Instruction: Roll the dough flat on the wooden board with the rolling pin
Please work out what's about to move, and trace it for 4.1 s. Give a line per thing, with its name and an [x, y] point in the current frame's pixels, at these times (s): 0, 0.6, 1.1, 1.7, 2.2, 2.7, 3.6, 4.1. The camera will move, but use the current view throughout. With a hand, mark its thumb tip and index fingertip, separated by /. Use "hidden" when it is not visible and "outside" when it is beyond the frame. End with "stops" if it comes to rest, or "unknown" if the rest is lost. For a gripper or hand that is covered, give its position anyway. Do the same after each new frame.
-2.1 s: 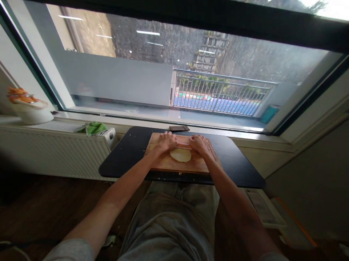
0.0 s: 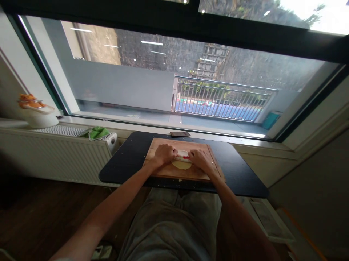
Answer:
wooden rolling pin with red and white label: [183, 156] [183, 155] [184, 154] [184, 151] [184, 152] [184, 156] [184, 165] [185, 166]
left hand: [176, 150]/[172, 153] [175, 147]/[173, 150] [176, 145]/[173, 147] [175, 141]/[172, 141] [177, 144]/[176, 143] [175, 149]/[173, 151] [175, 156]/[174, 157] [175, 156]/[173, 158]
right hand: [191, 153]/[191, 157] [191, 147]/[192, 152] [192, 143]/[192, 147] [195, 140]/[194, 143] [192, 145]/[194, 144] [193, 156]/[192, 155] [196, 162]/[196, 158] [196, 167]/[195, 161]

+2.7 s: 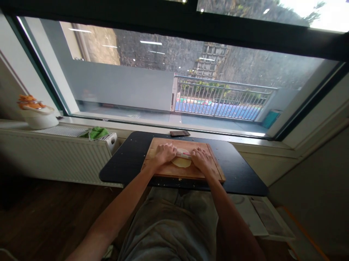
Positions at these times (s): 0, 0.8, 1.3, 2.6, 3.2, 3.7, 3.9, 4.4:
wooden rolling pin with red and white label: [183, 155] [184, 165] [184, 165] [184, 156] [185, 161] [183, 159] [182, 155] [182, 154]
left hand: [174, 148]/[172, 150] [175, 155]/[173, 157] [174, 155]/[172, 157] [175, 148]/[173, 149] [176, 154]/[174, 156] [175, 152]/[174, 152] [174, 148]/[173, 149] [174, 145]/[174, 146]
right hand: [193, 155]/[192, 154] [195, 161]/[195, 157] [196, 166]/[195, 160] [196, 153]/[193, 149] [196, 157]/[195, 155] [189, 158]/[189, 151] [191, 156]/[188, 150] [192, 154]/[188, 149]

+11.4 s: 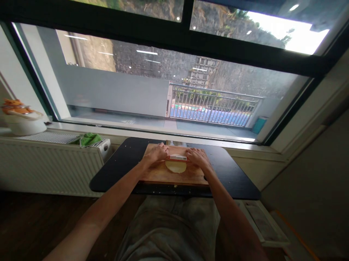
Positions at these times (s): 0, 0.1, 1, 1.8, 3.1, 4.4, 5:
wooden rolling pin with red and white label: [178, 157] [177, 158] [179, 164] [179, 167] [181, 166] [180, 163] [179, 163]
right hand: [189, 152]/[186, 152] [190, 155]/[186, 152] [192, 162]/[189, 161] [192, 164]/[189, 161] [184, 171]/[185, 162] [181, 168]/[185, 162] [181, 168]/[185, 163]

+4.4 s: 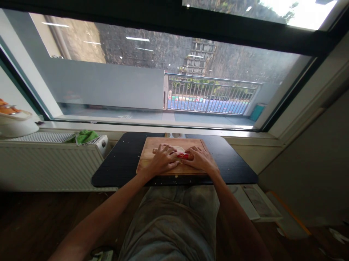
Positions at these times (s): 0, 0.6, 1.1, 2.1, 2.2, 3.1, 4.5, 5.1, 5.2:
wooden rolling pin with red and white label: [179, 154] [179, 155] [178, 155] [177, 155] [176, 155] [174, 154] [174, 163] [173, 157] [174, 156]
left hand: [179, 162]/[180, 156] [179, 161]/[181, 155] [179, 161]/[180, 158] [179, 164]/[177, 168] [179, 165]/[178, 168] [165, 150]/[165, 142] [161, 160]/[161, 153] [165, 148]/[164, 144] [165, 147]/[163, 144]
right hand: [181, 160]/[185, 153] [181, 160]/[185, 154] [181, 160]/[184, 154] [182, 161]/[183, 153] [182, 160]/[183, 153] [184, 155]/[181, 149] [187, 161]/[186, 156] [186, 151]/[183, 148] [185, 150]/[183, 148]

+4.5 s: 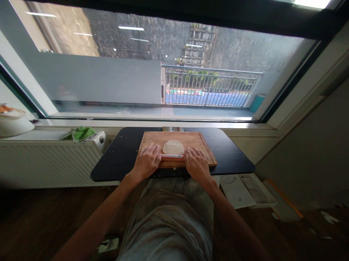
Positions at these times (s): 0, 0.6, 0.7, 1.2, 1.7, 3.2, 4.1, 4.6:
wooden rolling pin with red and white label: [172, 156] [172, 151] [172, 149] [172, 147] [177, 150] [181, 144] [185, 144] [185, 144]
left hand: [159, 154]/[160, 146] [163, 142]/[162, 138] [163, 141]/[161, 138] [170, 155]/[173, 142] [174, 159]/[182, 142] [177, 157]/[182, 143] [178, 157]/[183, 143] [180, 156]/[182, 144]
right hand: [185, 154]/[184, 149] [184, 144]/[182, 141] [184, 143]/[182, 142] [183, 136]/[182, 138] [182, 151]/[179, 147] [189, 144]/[188, 142] [181, 154]/[179, 156] [182, 152]/[179, 152]

